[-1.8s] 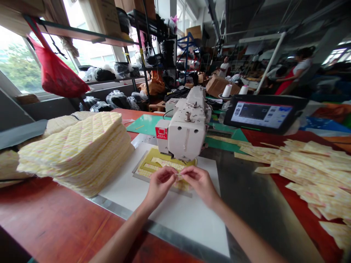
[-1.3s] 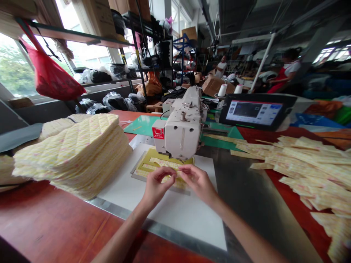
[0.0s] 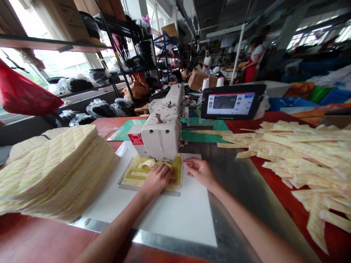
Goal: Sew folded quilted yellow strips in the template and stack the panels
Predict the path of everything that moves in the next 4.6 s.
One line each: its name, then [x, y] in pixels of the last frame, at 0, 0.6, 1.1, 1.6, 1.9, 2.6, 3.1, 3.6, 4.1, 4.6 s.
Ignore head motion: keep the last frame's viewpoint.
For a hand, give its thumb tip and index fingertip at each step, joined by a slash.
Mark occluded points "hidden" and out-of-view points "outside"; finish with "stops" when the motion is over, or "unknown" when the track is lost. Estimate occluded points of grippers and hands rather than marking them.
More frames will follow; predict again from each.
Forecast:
folded yellow quilted strip: [152, 164] [153, 164] [155, 164] [154, 165] [152, 165] [154, 165] [154, 162] [153, 165] [153, 166] [177, 169]
left hand: [170, 174]/[171, 174] [171, 174]/[172, 174] [166, 172]/[174, 172] [167, 174]/[172, 171] [165, 175]/[172, 171] [163, 175]/[170, 171] [162, 169]/[169, 166] [162, 174]/[169, 172] [165, 181]/[172, 176] [169, 213]/[177, 203]
right hand: [184, 166]/[183, 163] [183, 166]/[181, 165] [179, 170]/[173, 169] [180, 168]/[171, 166] [178, 175]/[170, 171] [183, 176]/[173, 171] [180, 173]/[171, 171] [182, 178]/[172, 176] [186, 179]/[177, 177] [212, 182]/[209, 182]

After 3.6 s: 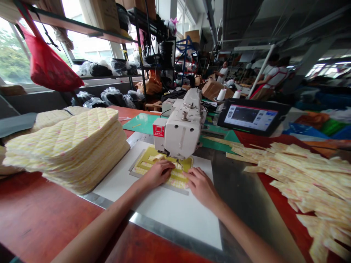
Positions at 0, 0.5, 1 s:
folded yellow quilted strip: [164, 159] [166, 160] [188, 168]
left hand: [171, 170]/[177, 169] [174, 177]/[181, 173] [176, 206]/[184, 199]
right hand: [189, 178]/[180, 174] [193, 179]/[185, 176] [219, 188]/[215, 187]

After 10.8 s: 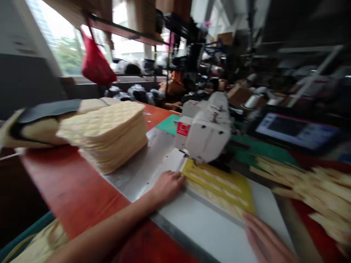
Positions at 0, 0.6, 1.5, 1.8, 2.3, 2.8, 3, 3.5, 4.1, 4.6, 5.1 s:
folded yellow quilted strip: hidden hidden hidden hidden hidden outside outside [334, 251] [231, 257] [193, 243] outside
left hand: [183, 184]/[183, 184] [179, 186]/[181, 186] [182, 188]/[182, 185] [182, 188]/[183, 185] [183, 188]/[183, 185] [180, 187]/[179, 182] [180, 187]/[179, 182] [232, 225]/[228, 211] [234, 222]/[228, 222] [215, 200]/[210, 198] [224, 215]/[218, 212]
right hand: [242, 228]/[239, 216] [247, 233]/[240, 216] [249, 231]/[242, 216] [252, 234]/[244, 223] [251, 232]/[244, 226] outside outside [346, 244]/[333, 233] [237, 229]/[229, 224] [221, 201]/[214, 201] [227, 216]/[224, 220]

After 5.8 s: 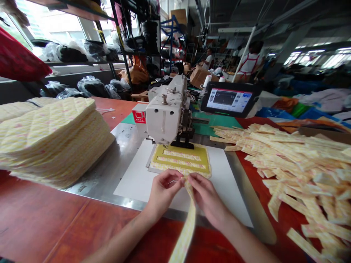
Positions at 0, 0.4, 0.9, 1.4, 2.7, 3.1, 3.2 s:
folded yellow quilted strip: [189, 219] [213, 166] [190, 152] [190, 160] [192, 155] [190, 156] [191, 157]
left hand: [188, 180]/[183, 179] [178, 179]/[179, 180] [156, 170]/[158, 173] [159, 157]/[166, 155] [164, 157]/[165, 158] [159, 159]/[162, 159] [160, 161]/[164, 160]
right hand: [189, 177]/[186, 180] [185, 162]/[176, 162] [169, 156]/[163, 158] [165, 162]/[162, 154] [178, 164]/[177, 153] [176, 164]/[172, 154] [178, 166]/[174, 156]

